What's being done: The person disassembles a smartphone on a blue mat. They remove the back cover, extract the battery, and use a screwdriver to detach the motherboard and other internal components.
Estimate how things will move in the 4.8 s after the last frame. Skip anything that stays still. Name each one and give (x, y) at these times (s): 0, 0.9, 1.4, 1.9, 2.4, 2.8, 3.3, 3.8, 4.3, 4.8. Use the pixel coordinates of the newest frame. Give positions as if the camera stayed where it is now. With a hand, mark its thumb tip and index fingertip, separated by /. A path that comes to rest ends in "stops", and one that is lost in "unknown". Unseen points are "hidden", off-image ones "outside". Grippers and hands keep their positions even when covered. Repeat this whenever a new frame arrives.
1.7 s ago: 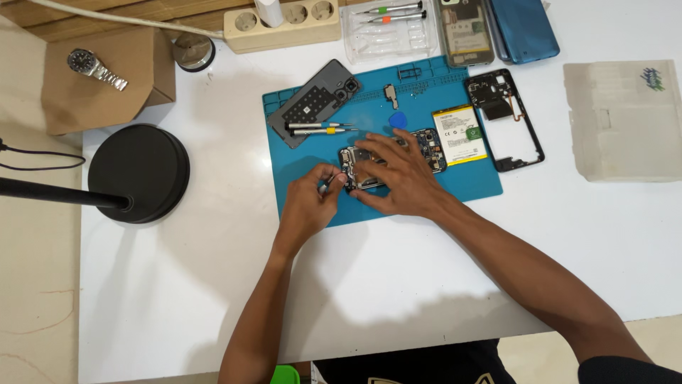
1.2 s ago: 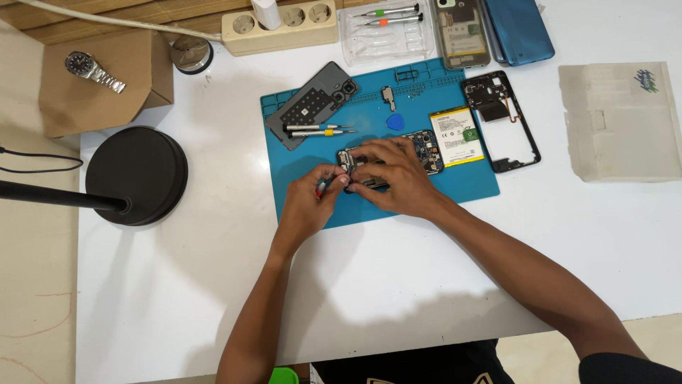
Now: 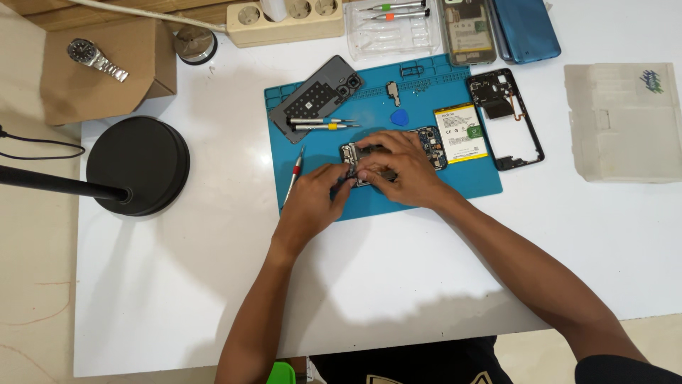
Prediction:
small blue circuit board: (353, 174) (358, 175) (364, 179) (363, 175) (362, 175) (353, 174) (351, 173) (353, 173) (378, 181) (380, 178)
left hand: (353, 184)/(351, 171) (367, 184)/(357, 176) (375, 192)/(359, 175) (369, 190)/(359, 172) (371, 191)/(358, 172) (354, 181)/(352, 171) (346, 182)/(348, 171) (347, 179)/(346, 166) (333, 170)/(335, 156) (336, 155)/(330, 131)
right hand: (360, 180)/(360, 171) (363, 174)/(360, 163) (364, 173)/(367, 164) (366, 165)/(365, 157) (364, 164)/(362, 156) (365, 172)/(363, 162) (357, 187)/(359, 178) (355, 186)/(360, 182) (358, 185)/(359, 185) (358, 173)/(359, 163)

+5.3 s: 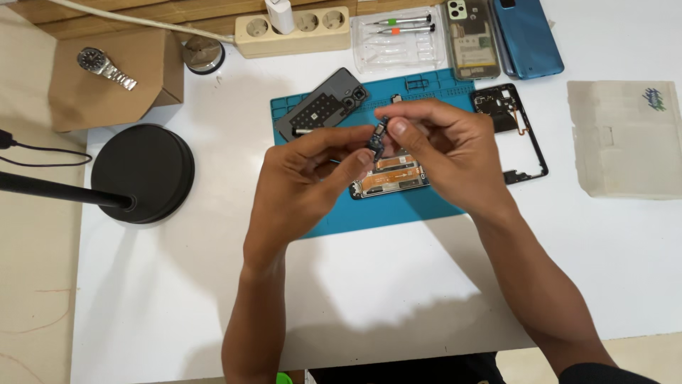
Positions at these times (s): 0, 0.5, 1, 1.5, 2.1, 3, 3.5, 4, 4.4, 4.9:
small blue circuit board: (377, 139) (391, 155) (394, 156) (394, 156) (394, 155) (379, 151) (375, 162) (383, 164) stops
left hand: (368, 157)/(370, 129) (367, 178)/(372, 155) (369, 181)/(371, 157) (370, 178)/(368, 148) (367, 176)/(368, 146) (359, 158)/(358, 137) (358, 171)/(357, 137) (371, 182)/(374, 148) (369, 182)/(378, 158) (375, 187)/(384, 175)
right hand: (394, 126)/(381, 113) (423, 150)/(412, 135) (422, 159)/(412, 137) (424, 157)/(418, 135) (425, 155)/(417, 134) (403, 171)/(403, 157) (386, 191)/(387, 148) (386, 195)/(389, 132) (386, 192)/(393, 129) (387, 200)/(393, 142)

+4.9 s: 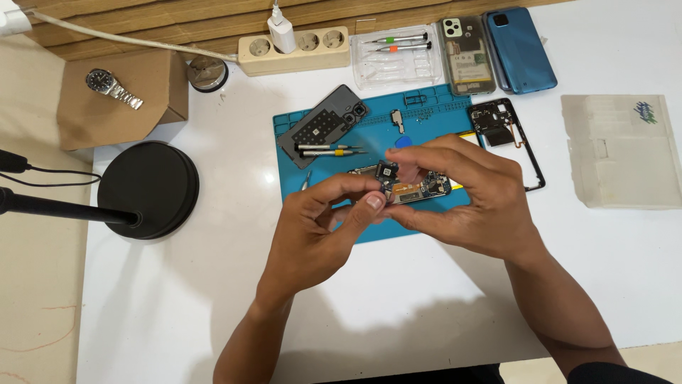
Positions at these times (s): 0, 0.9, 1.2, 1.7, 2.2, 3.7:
small blue circuit board: (386, 181) (396, 176) (381, 188) (384, 197) (391, 199) (379, 184)
left hand: (377, 202)/(385, 190) (371, 198)/(379, 179) (350, 189)/(358, 167) (355, 196)/(363, 177) (360, 207)/(368, 185) (364, 194)/(367, 175)
right hand: (389, 214)/(394, 159) (424, 167)/(413, 150) (406, 203)/(397, 180) (407, 213)/(397, 187) (421, 201)/(401, 186) (396, 183)/(380, 171)

